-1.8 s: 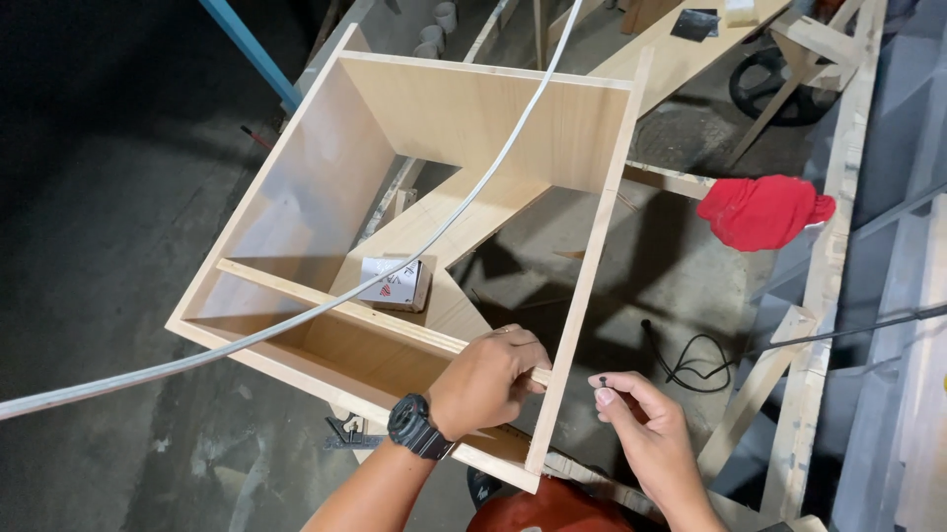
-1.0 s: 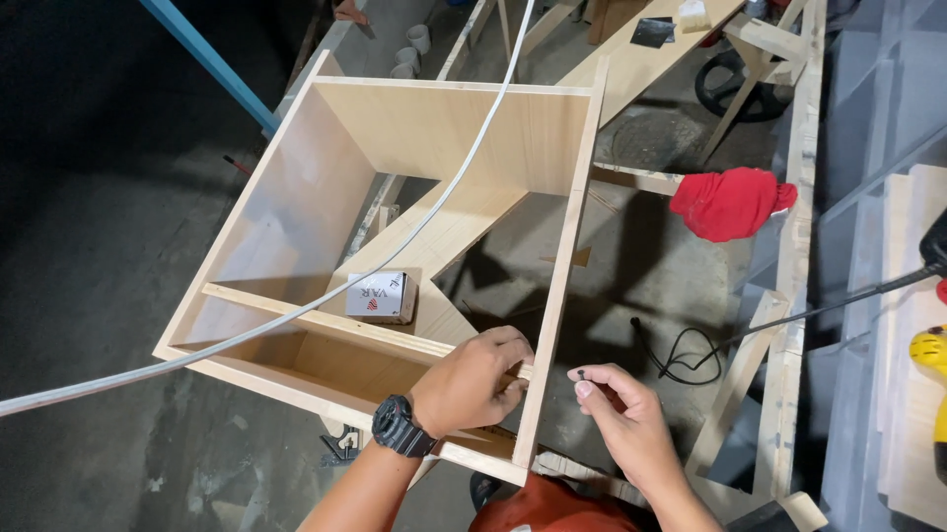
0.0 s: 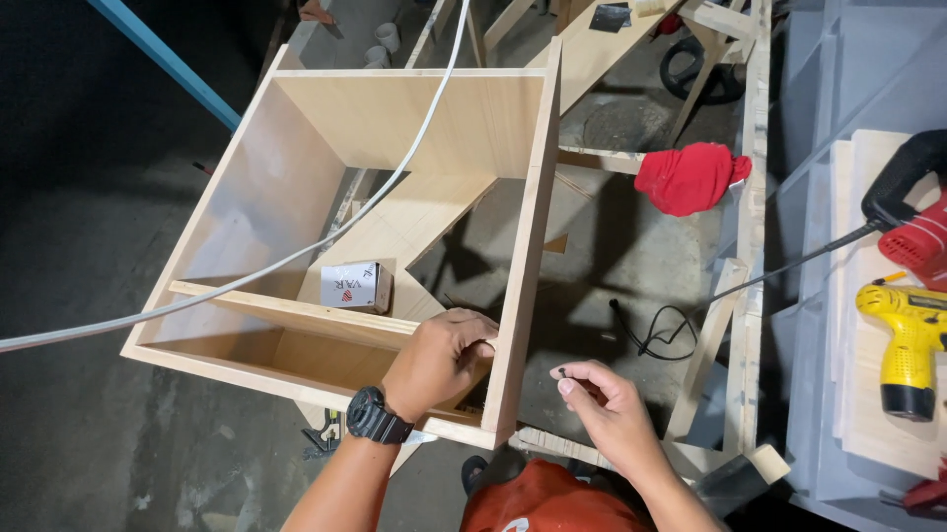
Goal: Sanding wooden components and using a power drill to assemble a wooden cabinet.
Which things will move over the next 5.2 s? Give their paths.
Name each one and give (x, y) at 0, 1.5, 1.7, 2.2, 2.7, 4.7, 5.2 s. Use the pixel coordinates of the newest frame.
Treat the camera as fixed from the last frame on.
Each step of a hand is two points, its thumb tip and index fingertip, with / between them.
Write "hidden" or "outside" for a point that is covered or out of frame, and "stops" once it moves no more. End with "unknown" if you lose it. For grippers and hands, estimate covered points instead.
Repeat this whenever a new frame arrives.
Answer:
small black screw: (562, 374) (483, 443) (482, 439) (479, 437) (583, 484) (764, 459) outside
left hand: (483, 345)/(497, 339) (462, 341)/(476, 341) (462, 340)/(476, 342) (470, 339)/(479, 333) (481, 350)/(491, 343) (548, 437)/(547, 439) unknown
right hand: (564, 384)/(551, 376) (486, 446)/(476, 441) (487, 443)/(477, 435) (480, 441)/(478, 438) (577, 494)/(571, 488) (759, 466)/(750, 461) outside

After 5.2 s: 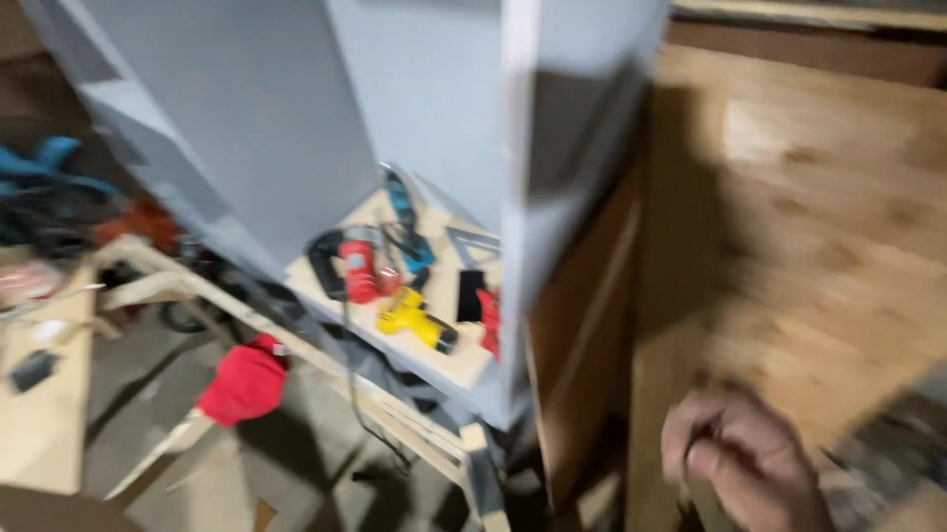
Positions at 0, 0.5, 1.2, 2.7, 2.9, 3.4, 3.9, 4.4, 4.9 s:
small black screw: (690, 448) outside hidden hidden hidden hidden hidden hidden hidden
right hand: (690, 456)/(674, 420) outside outside outside outside outside outside outside outside

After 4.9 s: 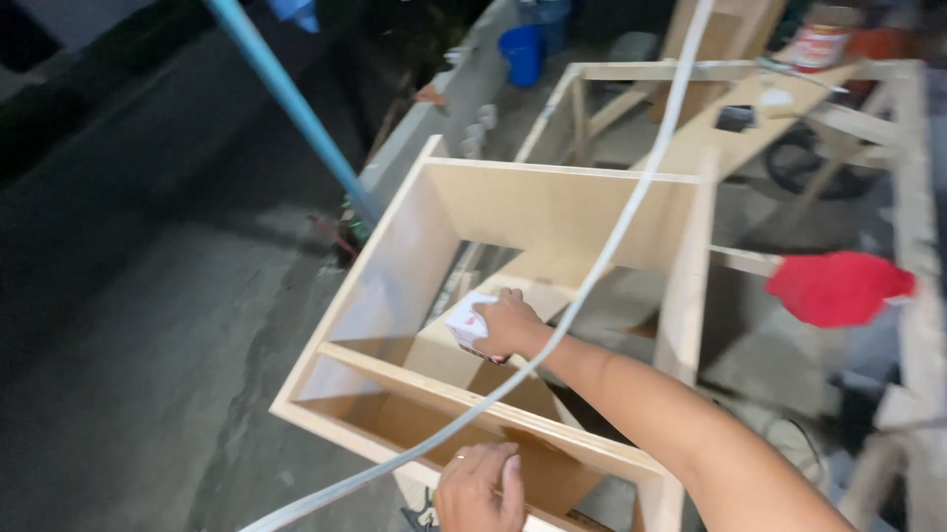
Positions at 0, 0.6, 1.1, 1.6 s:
small white cardboard screw box: (476, 325) (719, 399) outside outside
left hand: (511, 460)/(517, 448) outside/(628, 529) unknown
right hand: (476, 345)/(477, 320) (700, 439)/(734, 354) outside outside

